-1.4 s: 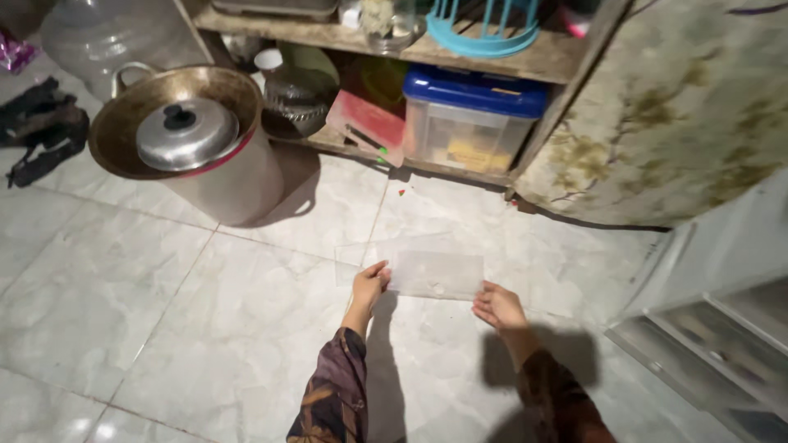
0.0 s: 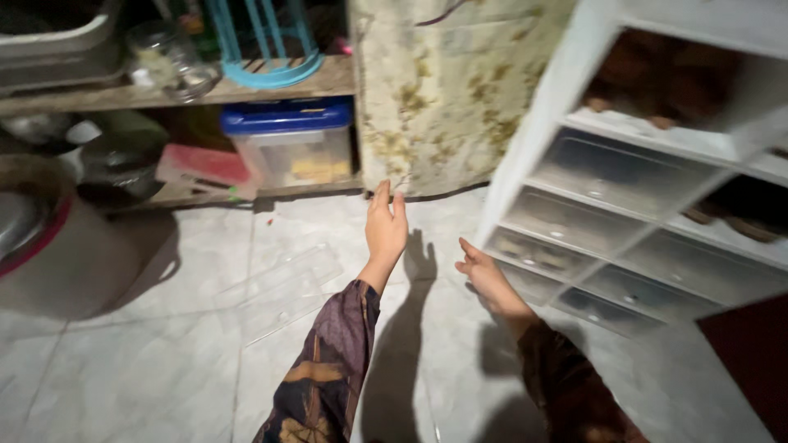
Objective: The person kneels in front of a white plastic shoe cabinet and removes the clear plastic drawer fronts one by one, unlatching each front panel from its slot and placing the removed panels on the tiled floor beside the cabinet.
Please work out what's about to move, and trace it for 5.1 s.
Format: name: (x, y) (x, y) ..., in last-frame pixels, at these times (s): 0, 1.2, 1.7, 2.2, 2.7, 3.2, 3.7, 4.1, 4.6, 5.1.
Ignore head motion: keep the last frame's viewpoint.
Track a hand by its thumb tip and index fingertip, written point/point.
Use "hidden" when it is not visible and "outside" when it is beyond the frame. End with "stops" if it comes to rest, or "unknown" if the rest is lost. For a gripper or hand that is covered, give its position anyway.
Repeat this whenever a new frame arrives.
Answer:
clear plastic drawer front: (616, 175) (616, 175) (616, 180) (619, 183) (623, 186) (618, 184) (620, 184) (612, 185) (604, 184) (599, 207)
left hand: (399, 194)/(386, 181) (550, 190)/(534, 176) (546, 201)/(526, 176) (551, 187)/(542, 172) (693, 166)/(720, 133) (708, 159)/(718, 157) (708, 160)/(717, 159) (699, 163)/(716, 158) (555, 166)/(549, 162) (540, 204)/(539, 183)
right hand: (459, 266)/(464, 244) (587, 231)/(606, 190) (597, 210)/(610, 199) (703, 204)/(752, 192) (684, 203)/(718, 186) (687, 201)/(719, 186) (696, 202)/(725, 183) (686, 209)/(717, 191) (686, 226)/(719, 188) (699, 233)/(702, 216)

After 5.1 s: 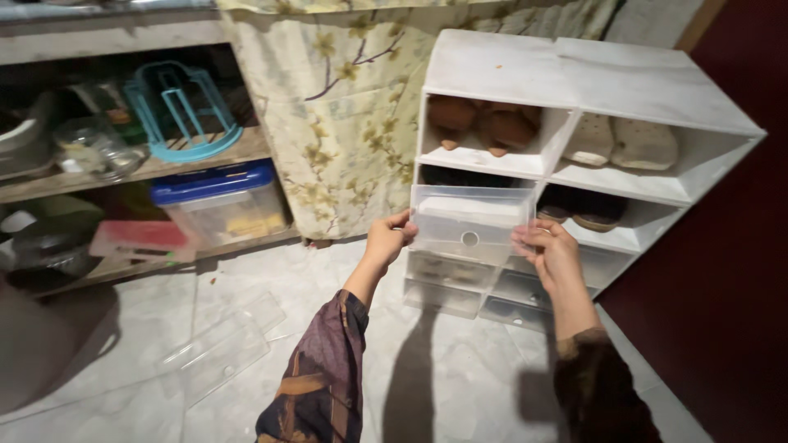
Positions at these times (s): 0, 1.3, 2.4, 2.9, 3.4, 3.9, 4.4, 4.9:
clear plastic drawer front: (472, 223) (285, 321) (285, 309) stops
left hand: (414, 228)/(413, 210) (225, 347)/(223, 337) (231, 302)/(241, 299) (309, 234)/(321, 228) (434, 235)/(443, 226) (515, 257)/(515, 247) (517, 286)/(509, 262) (520, 281)/(508, 260)
right hand: (526, 234)/(529, 220) (313, 326)/(314, 318) (323, 295)/(324, 286) (417, 250)/(414, 245) (544, 249)/(533, 238) (578, 292)/(579, 274) (548, 295)/(562, 270) (559, 297)/(570, 289)

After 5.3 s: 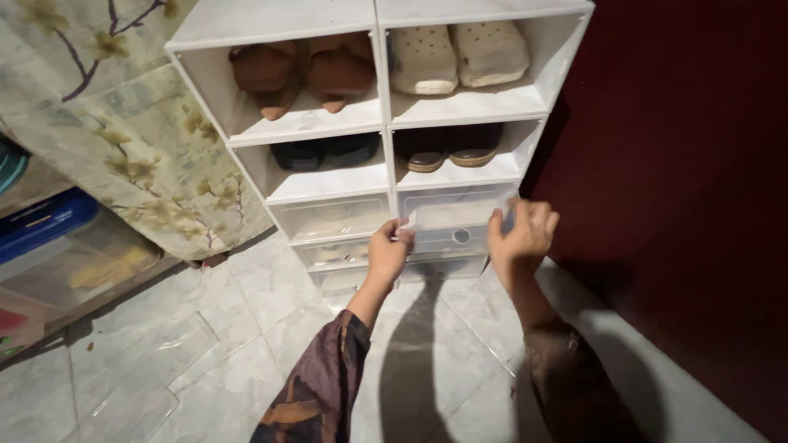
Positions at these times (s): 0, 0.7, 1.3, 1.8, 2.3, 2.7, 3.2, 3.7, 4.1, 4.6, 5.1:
clear plastic drawer front: (457, 218) (457, 216) (458, 215) (455, 220) (465, 228) (427, 229) (264, 237) (115, 355) (123, 433) outside (127, 429)
left hand: (410, 232)/(408, 223) (459, 190)/(465, 179) (458, 190)/(469, 175) (419, 210)/(403, 194) (413, 242)/(406, 229) (362, 251)/(361, 233) (166, 292)/(169, 271) outside outside outside outside
right hand: (497, 213)/(508, 205) (501, 200)/(510, 190) (504, 206)/(515, 198) (510, 213)/(516, 197) (522, 224)/(531, 203) (495, 236)/(491, 211) (326, 253)/(322, 235) (172, 349)/(166, 332) (160, 418)/(158, 404) (164, 439)/(169, 427) (157, 427)/(166, 403)

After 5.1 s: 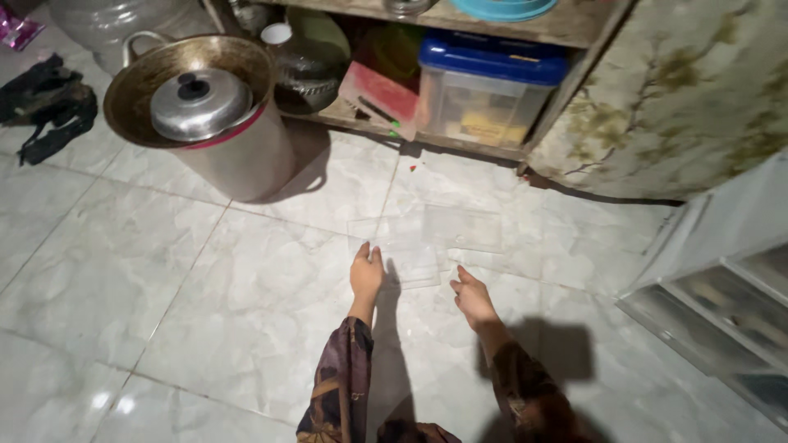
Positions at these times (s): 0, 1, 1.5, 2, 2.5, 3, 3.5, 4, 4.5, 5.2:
left hand: (375, 247)/(367, 241) (753, 235)/(724, 225) outside outside outside outside/(786, 389) outside outside outside outside
right hand: (452, 282)/(458, 267) outside outside outside outside outside outside outside outside outside

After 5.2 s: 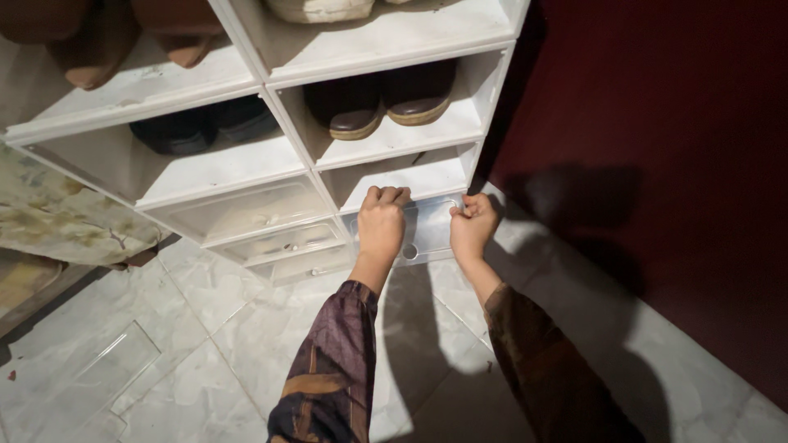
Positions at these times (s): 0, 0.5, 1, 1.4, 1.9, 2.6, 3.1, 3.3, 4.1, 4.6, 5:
clear plastic drawer front: (411, 230) (411, 229) (405, 230) (412, 231) (417, 242) (236, 271) (16, 357) outside outside outside outside
left hand: (399, 207)/(408, 189) (397, 207)/(407, 189) (349, 242)/(329, 234) (361, 249)/(352, 238) (352, 269)/(349, 251) (126, 361)/(131, 328) outside outside outside outside outside
right hand: (454, 209)/(462, 201) (454, 211)/(463, 204) (460, 232)/(462, 201) (466, 232)/(469, 202) (474, 242)/(471, 229) (295, 287)/(293, 256) (40, 364)/(35, 331) outside outside outside/(14, 442) outside

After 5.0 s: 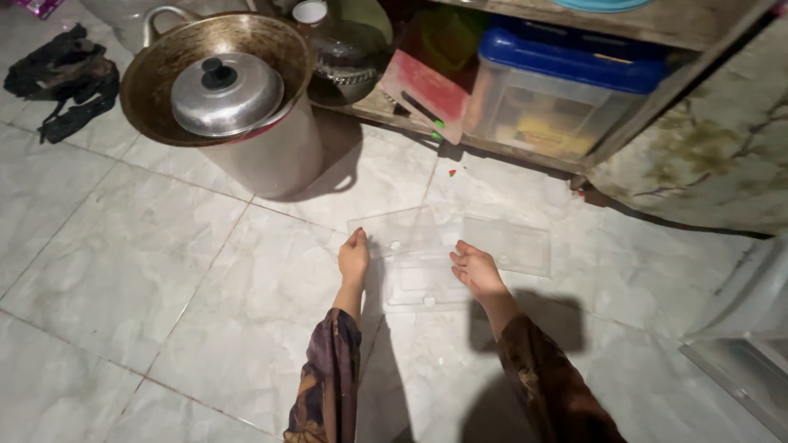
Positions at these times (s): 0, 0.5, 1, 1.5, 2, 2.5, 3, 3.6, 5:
left hand: (362, 232)/(361, 229) (442, 218)/(443, 211) (563, 206)/(557, 188) (764, 252)/(742, 234) outside outside outside outside outside
right hand: (459, 258)/(458, 246) (554, 251)/(539, 245) outside/(727, 276) outside outside outside outside outside outside

